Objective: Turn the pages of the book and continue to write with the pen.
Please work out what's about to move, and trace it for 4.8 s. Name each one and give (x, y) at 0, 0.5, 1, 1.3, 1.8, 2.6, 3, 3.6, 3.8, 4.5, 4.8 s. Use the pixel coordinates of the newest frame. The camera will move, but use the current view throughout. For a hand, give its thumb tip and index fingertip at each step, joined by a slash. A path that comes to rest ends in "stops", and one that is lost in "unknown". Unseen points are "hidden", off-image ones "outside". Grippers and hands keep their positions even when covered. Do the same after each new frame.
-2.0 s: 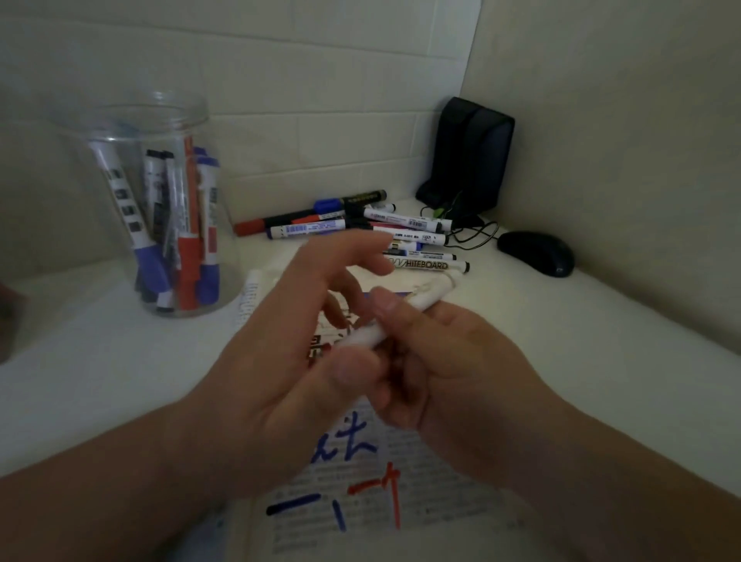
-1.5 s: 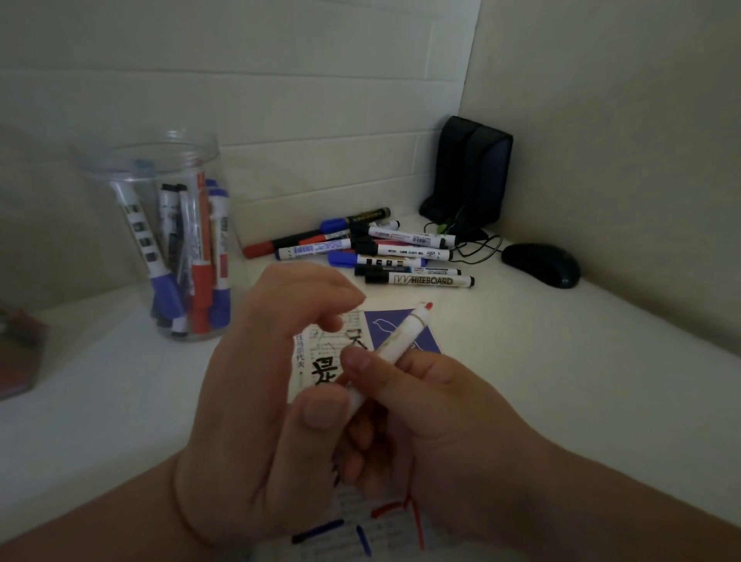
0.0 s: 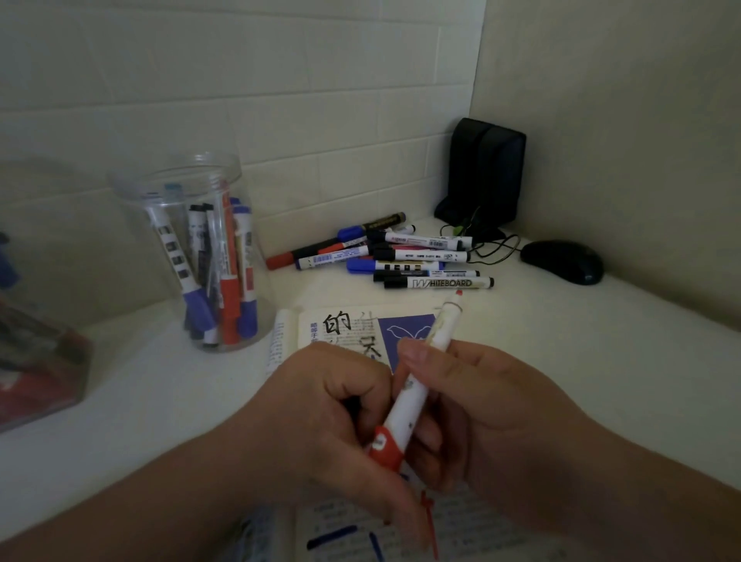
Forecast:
white retractable marker with red end: (415, 392) (423, 405) (494, 313) (545, 319) (520, 324) (512, 324) (512, 331) (518, 326) (518, 329) (523, 327) (518, 343)
left hand: (424, 503)/(366, 443) (395, 360)/(395, 360) (379, 310)/(405, 312) (416, 318)/(425, 369) (396, 303)/(426, 338) (400, 308)/(427, 341) (403, 308)/(430, 345) (403, 309)/(428, 344) (407, 318)/(433, 345) (403, 308)/(428, 344) (403, 313)/(427, 345)
right hand: (386, 342)/(406, 406) (379, 386)/(395, 423) (460, 280)/(424, 275) (497, 344)/(491, 353) (456, 366)/(465, 368) (459, 365)/(471, 371) (455, 376)/(465, 378) (461, 371)/(472, 375) (458, 379)/(470, 381) (461, 383)/(478, 387) (459, 408)/(471, 401)

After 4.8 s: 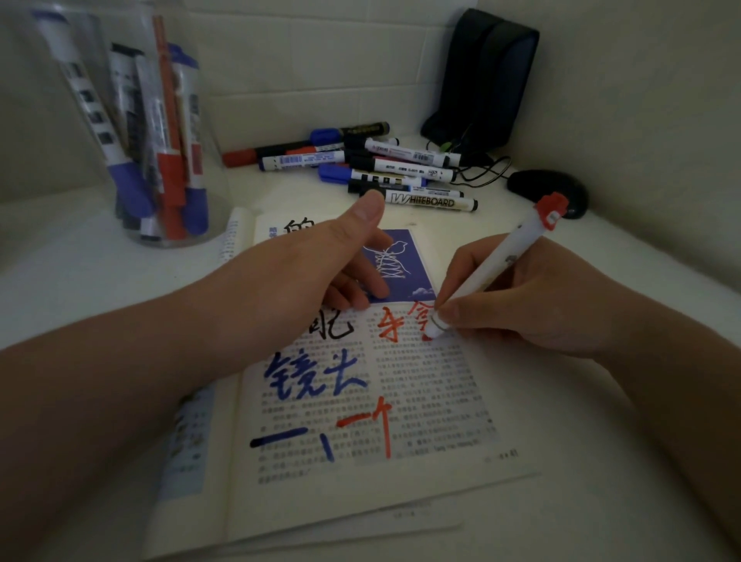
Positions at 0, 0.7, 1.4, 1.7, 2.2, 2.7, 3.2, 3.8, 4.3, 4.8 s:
white retractable marker with red end: (498, 261) (505, 235) (522, 233) (512, 241) (480, 239) (346, 0) (115, 106) stops
black-and-white WHITEBOARD marker: (421, 199) (421, 199) (421, 199) (421, 199) (421, 199) (421, 199) (421, 199) (421, 199) (415, 237) (458, 232)
black marker cap: (372, 193) (372, 193) (372, 193) (372, 193) (372, 193) (372, 193) (372, 193) (372, 193) (360, 233) hidden
left hand: (383, 197)/(403, 252) (388, 191)/(399, 243) (369, 181)/(392, 265) (362, 188)/(391, 271) (355, 166)/(381, 259) (256, 145)/(272, 185) (315, 184)/(310, 216) (344, 207)/(334, 238) (354, 185)/(351, 206) (396, 221)/(374, 278)
right hand: (431, 317)/(444, 312) (455, 241)/(447, 250) (597, 135)/(543, 208) (543, 163)/(523, 211) (505, 170)/(477, 199) outside outside (405, 196)/(393, 176) (396, 225)/(377, 214) (433, 223)/(420, 243)

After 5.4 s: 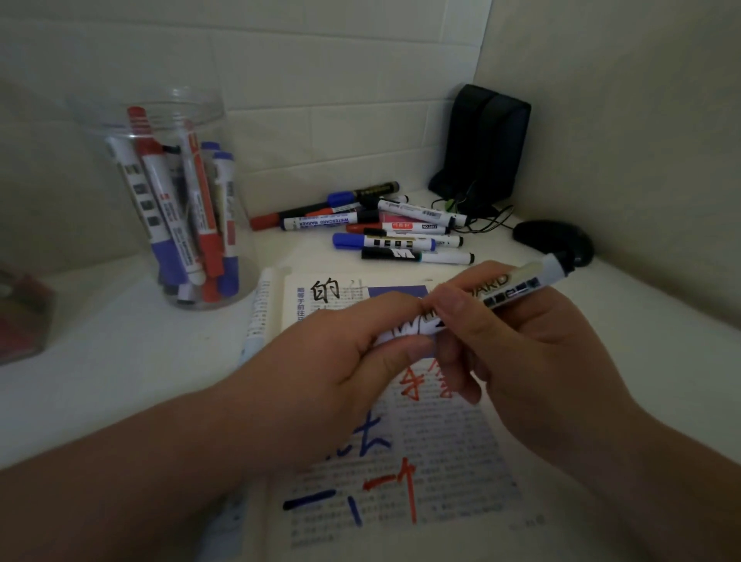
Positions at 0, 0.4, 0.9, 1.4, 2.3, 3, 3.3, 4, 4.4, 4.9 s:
black-and-white WHITEBOARD marker: (469, 301) (524, 314) (507, 335) (494, 343) (498, 330) (499, 337) (503, 341) (526, 310) (538, 302) (515, 315)
black marker cap: hidden hidden (370, 317) (374, 330) (381, 353) (381, 351) (382, 352) (394, 334) (395, 346) (396, 332)
left hand: (436, 334)/(463, 315) (353, 333)/(381, 312) (395, 338)/(384, 290) (397, 314)/(384, 313) (398, 335)/(407, 331) (388, 336)/(405, 336) (384, 340)/(404, 340) (402, 356)/(410, 333) (414, 377)/(420, 346) (414, 344)/(437, 335)
right hand: (442, 282)/(428, 326) (469, 329)/(478, 336) (432, 394)/(447, 384) (414, 393)/(427, 389) (424, 377)/(444, 384) (432, 384)/(449, 393) (434, 401)/(456, 406) (465, 361)/(476, 369) (464, 336)/(472, 328) (464, 329)/(442, 318)

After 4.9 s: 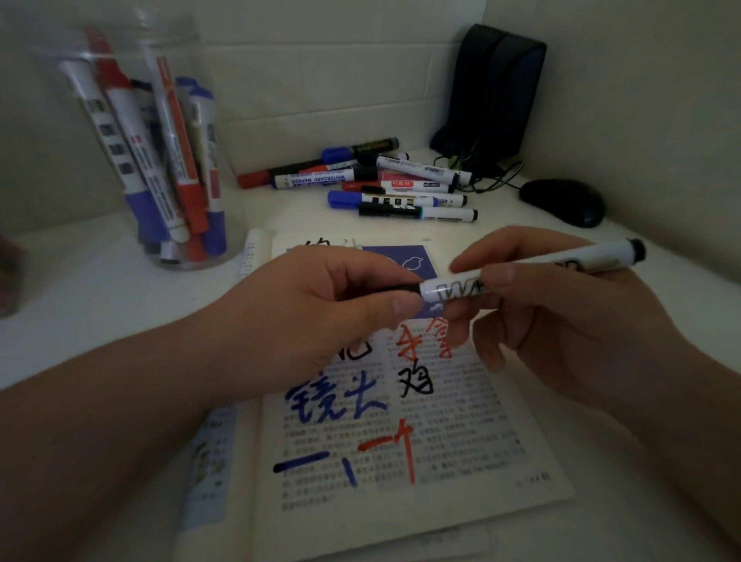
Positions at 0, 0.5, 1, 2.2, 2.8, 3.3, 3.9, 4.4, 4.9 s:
black-and-white WHITEBOARD marker: (527, 270) (487, 268) (464, 243) (192, 173) stops
black marker cap: (396, 291) (373, 289) hidden (196, 249) stops
blue marker with gold label: (384, 202) (384, 202) (384, 202) (384, 202) (384, 202) (390, 205) (459, 289) (461, 272) (489, 251)
blue marker cap: (344, 199) (344, 199) (344, 199) (344, 199) (344, 199) (344, 199) (383, 256) (374, 279) (364, 305)
left hand: (418, 299)/(442, 290) (415, 282)/(405, 288) (398, 258)/(400, 281) (336, 206)/(291, 239) (367, 239)/(328, 263) (378, 251)/(336, 274) (399, 251)/(368, 197) (424, 294)/(444, 282) (446, 285)/(452, 257)
right hand: (474, 281)/(449, 271) (472, 259)/(479, 292) (479, 221)/(459, 228) outside/(134, 14) (406, 190)/(401, 188) (407, 213)/(402, 192) (467, 283)/(478, 340) (443, 276)/(424, 276) (479, 223)/(476, 259)

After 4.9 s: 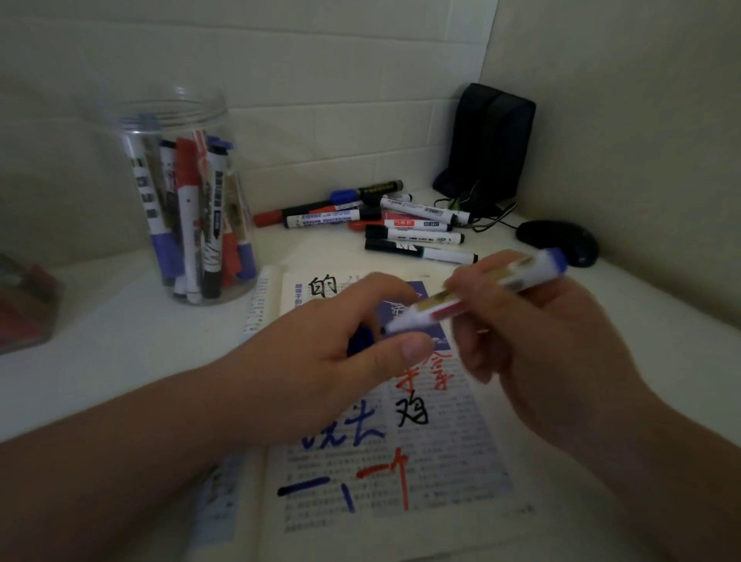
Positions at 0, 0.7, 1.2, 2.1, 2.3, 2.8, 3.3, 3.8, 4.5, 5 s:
blue marker with gold label: (477, 292) (509, 334) (506, 338) (518, 313) (524, 322) (515, 332) (516, 327) (517, 332) stops
blue marker cap: (361, 340) (358, 330) (357, 324) (375, 336) (376, 336) (372, 342) (373, 345) (373, 348) (372, 348) (374, 355)
left hand: (428, 328)/(438, 300) (363, 309)/(388, 314) (393, 327)/(389, 311) (418, 364)/(401, 314) (412, 363)/(399, 322) (410, 362)/(406, 336) (410, 364)/(406, 344) (412, 370)/(411, 346) (412, 367)/(410, 346) (407, 379)/(400, 349)
right hand: (459, 272)/(457, 303) (443, 374)/(467, 369) (446, 371)/(467, 370) (453, 344)/(476, 346) (462, 357)/(485, 358) (454, 368)/(476, 364) (454, 362)/(474, 360) (459, 368)/(480, 364) (464, 364)/(488, 365) (469, 368)/(491, 364)

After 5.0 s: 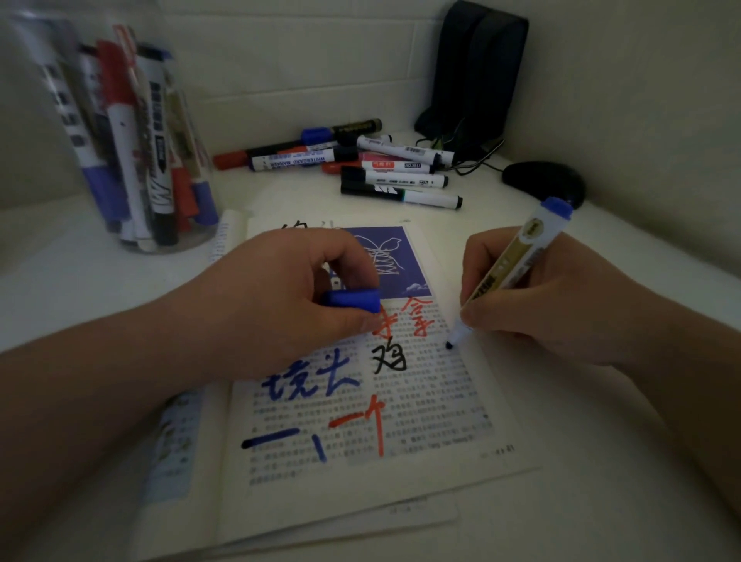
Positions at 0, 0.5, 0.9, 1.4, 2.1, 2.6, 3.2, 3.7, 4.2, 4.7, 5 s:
blue marker with gold label: (512, 269) (492, 245) (447, 248) (412, 274) (501, 308) outside outside hidden hidden hidden hidden
blue marker cap: (352, 300) (360, 268) (322, 233) (316, 252) outside outside outside hidden hidden hidden hidden
left hand: (388, 323)/(380, 292) (385, 285)/(393, 264) (368, 247)/(362, 259) (340, 161)/(310, 268) (471, 232)/(383, 315) unknown
right hand: (454, 310)/(479, 304) (479, 251)/(433, 249) (473, 234)/(466, 240) (424, 292)/(422, 262) (559, 322)/(595, 305) outside outside outside (398, 325)/(417, 353) (397, 185)/(383, 165) (382, 196)/(381, 187)

